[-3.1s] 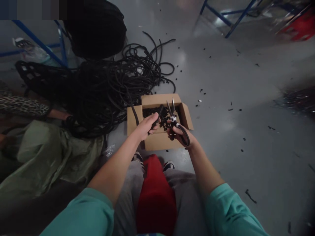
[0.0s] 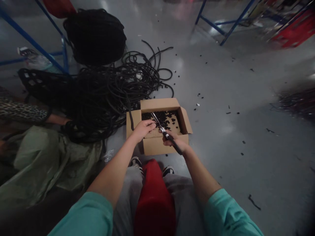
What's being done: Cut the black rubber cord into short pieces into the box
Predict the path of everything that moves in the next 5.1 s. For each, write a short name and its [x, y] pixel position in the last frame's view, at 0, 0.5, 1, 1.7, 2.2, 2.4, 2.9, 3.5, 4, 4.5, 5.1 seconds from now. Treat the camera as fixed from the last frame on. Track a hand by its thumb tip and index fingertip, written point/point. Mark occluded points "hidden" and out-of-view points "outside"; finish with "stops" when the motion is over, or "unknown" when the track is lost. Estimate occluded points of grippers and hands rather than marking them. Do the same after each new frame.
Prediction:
left hand: [157, 124]/[156, 126] [156, 122]/[154, 128] [156, 121]/[154, 127] [154, 120]/[153, 126] [152, 122]/[151, 118] [153, 123]/[151, 120] [155, 126]/[154, 121] [155, 125]/[154, 124] [154, 126]/[153, 125] [153, 124]/[152, 121] [156, 122]/[153, 126]

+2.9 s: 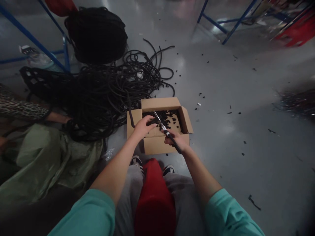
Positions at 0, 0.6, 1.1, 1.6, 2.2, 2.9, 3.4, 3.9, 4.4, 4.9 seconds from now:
left hand: [156, 125]/[155, 120] [156, 124]/[155, 123] [155, 125]/[154, 124] [154, 123]/[153, 120] [157, 121]/[154, 125] [155, 125]/[154, 122] [155, 123]/[156, 124] [153, 123]/[154, 119] [150, 121]/[150, 118] [155, 125]/[155, 123]

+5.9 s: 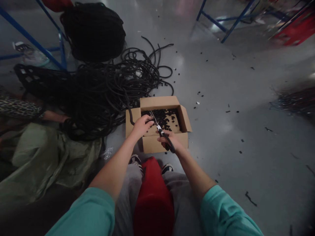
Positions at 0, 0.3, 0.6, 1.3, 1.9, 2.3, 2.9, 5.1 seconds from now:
black-handled scissors: [160, 130] [160, 129] [162, 127] [168, 124] [175, 118] [198, 95] [300, 150] [222, 146]
black rubber cord: [149, 120] [148, 119] [148, 118] [158, 130] [162, 127] [148, 118] [162, 124] [122, 141]
left hand: [153, 123]/[153, 121] [152, 122]/[151, 120] [151, 121]/[151, 118] [166, 132]/[162, 129] [170, 136]/[168, 121] [143, 121]/[141, 120] [113, 126]/[108, 135] outside/[25, 181]
right hand: [157, 139]/[156, 133] [156, 138]/[156, 133] [159, 137]/[160, 132] [164, 132]/[164, 127] [168, 129]/[168, 119] [178, 114]/[181, 98] [288, 149]/[285, 141] [224, 137]/[222, 144]

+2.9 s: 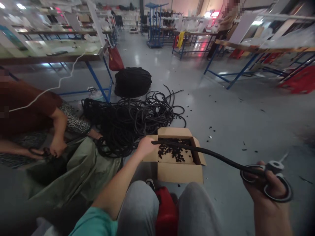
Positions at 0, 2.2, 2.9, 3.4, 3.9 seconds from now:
black-handled scissors: [273, 173] [231, 170] [202, 143] [180, 145] [173, 147]
black rubber cord: [190, 147] [166, 154] [183, 142] [166, 137] [164, 141]
left hand: [161, 145]/[157, 149] [105, 179]/[113, 167] [188, 146]/[185, 146] [168, 136]/[169, 136] [167, 140]/[166, 138]
right hand: [267, 172]/[265, 167] [231, 163]/[232, 169] [202, 143]/[195, 141] [180, 153]/[176, 147] [172, 154]/[171, 149]

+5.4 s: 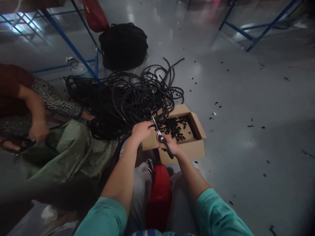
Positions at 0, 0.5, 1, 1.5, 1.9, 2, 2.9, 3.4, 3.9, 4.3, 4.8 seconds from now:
black-handled scissors: [160, 136] [161, 133] [164, 134] [169, 136] [174, 137] [173, 138] [179, 133] [178, 133] [175, 133] stops
black rubber cord: [151, 126] [151, 124] [153, 124] [158, 127] [163, 128] [162, 129] [168, 126] [165, 126] [165, 125] [163, 124] [164, 123]
left hand: [153, 127]/[154, 125] [155, 127]/[155, 124] [157, 126]/[158, 124] [162, 129]/[163, 128] [168, 129]/[167, 134] [167, 127]/[165, 133] [172, 126]/[172, 129] [169, 123]/[170, 125] [169, 127]/[169, 126] [168, 126]/[168, 125] [168, 124]/[168, 124]
right hand: [156, 145]/[157, 139] [158, 143]/[159, 137] [162, 144]/[161, 138] [168, 146]/[166, 141] [171, 147]/[171, 141] [171, 146]/[170, 141] [177, 143]/[175, 136] [177, 142]/[175, 135] [175, 145]/[172, 137] [175, 144]/[172, 137] [175, 142]/[172, 137]

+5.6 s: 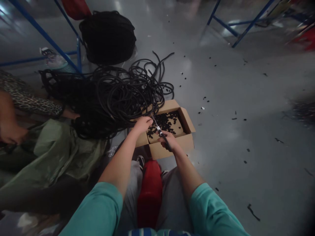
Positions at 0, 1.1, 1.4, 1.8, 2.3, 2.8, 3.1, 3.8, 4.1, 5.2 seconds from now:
black-handled scissors: [159, 130] [160, 129] [160, 130] [160, 129] [161, 130] [163, 129] [168, 128] [161, 131] [161, 131] [163, 133]
left hand: [152, 122]/[152, 126] [154, 124]/[156, 124] [154, 124]/[155, 126] [154, 121]/[154, 124] [154, 123]/[154, 127] [157, 125]/[158, 125] [155, 123]/[156, 120] [155, 125]/[156, 123] [154, 126]/[156, 124] [157, 127]/[157, 127]
right hand: [158, 140]/[157, 134] [159, 140]/[157, 133] [159, 140]/[156, 133] [159, 138]/[157, 132] [160, 139]/[158, 133] [161, 139]/[160, 133] [164, 137]/[164, 132] [162, 142]/[158, 133] [158, 141]/[157, 134] [161, 143]/[160, 136]

